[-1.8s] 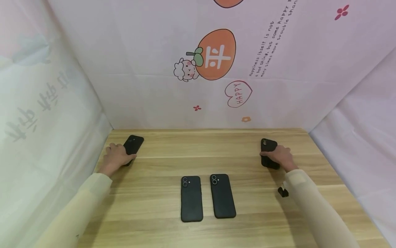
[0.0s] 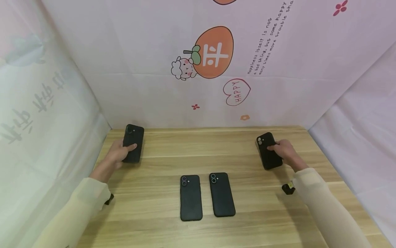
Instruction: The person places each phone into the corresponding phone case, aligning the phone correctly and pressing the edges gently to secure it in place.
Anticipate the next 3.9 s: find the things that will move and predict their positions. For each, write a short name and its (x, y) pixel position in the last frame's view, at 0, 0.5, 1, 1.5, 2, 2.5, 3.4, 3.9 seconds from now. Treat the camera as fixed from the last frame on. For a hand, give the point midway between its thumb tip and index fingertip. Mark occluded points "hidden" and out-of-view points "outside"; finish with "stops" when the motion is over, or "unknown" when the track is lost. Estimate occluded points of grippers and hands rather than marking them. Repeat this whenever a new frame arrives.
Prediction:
dark gray smartphone: (132, 144) (145, 149) (162, 154) (174, 159) (177, 161) (178, 163) (184, 164) (185, 164)
black phone case: (269, 151) (262, 149) (242, 148) (217, 151) (202, 153) (191, 156) (185, 159) (184, 158)
left hand: (139, 143) (153, 147) (170, 151) (182, 155) (184, 157) (187, 157) stops
right hand: (273, 148) (264, 147) (245, 146) (221, 148) (205, 149) (194, 151) (189, 154) (196, 150)

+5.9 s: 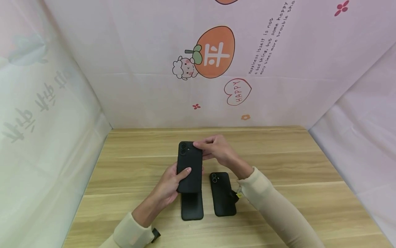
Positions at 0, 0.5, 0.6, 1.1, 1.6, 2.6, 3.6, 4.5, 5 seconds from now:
dark gray smartphone: (189, 167) (190, 168) (190, 168) (191, 170) (191, 171) (185, 165) (192, 183) (188, 165) (188, 165)
black phone case: (189, 167) (190, 167) (190, 168) (191, 169) (191, 171) (185, 165) (192, 183) (188, 165) (188, 165)
left hand: (197, 163) (198, 164) (198, 164) (196, 166) (192, 163) (186, 159) (190, 173) (180, 157) (180, 157)
right hand: (198, 146) (199, 146) (199, 147) (200, 148) (198, 149) (197, 175) (210, 186) (210, 157) (210, 159)

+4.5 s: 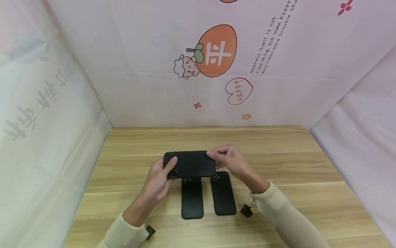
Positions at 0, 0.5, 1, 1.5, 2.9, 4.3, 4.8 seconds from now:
dark gray smartphone: (189, 164) (189, 164) (184, 160) (184, 160) (185, 176) (167, 184) (162, 193)
black phone case: (189, 164) (189, 164) (184, 160) (184, 160) (185, 176) (167, 184) (162, 193)
left hand: (181, 157) (181, 156) (176, 153) (176, 153) (182, 166) (165, 177) (161, 186)
right hand: (211, 156) (211, 158) (205, 168) (205, 173) (196, 173) (179, 188) (174, 198)

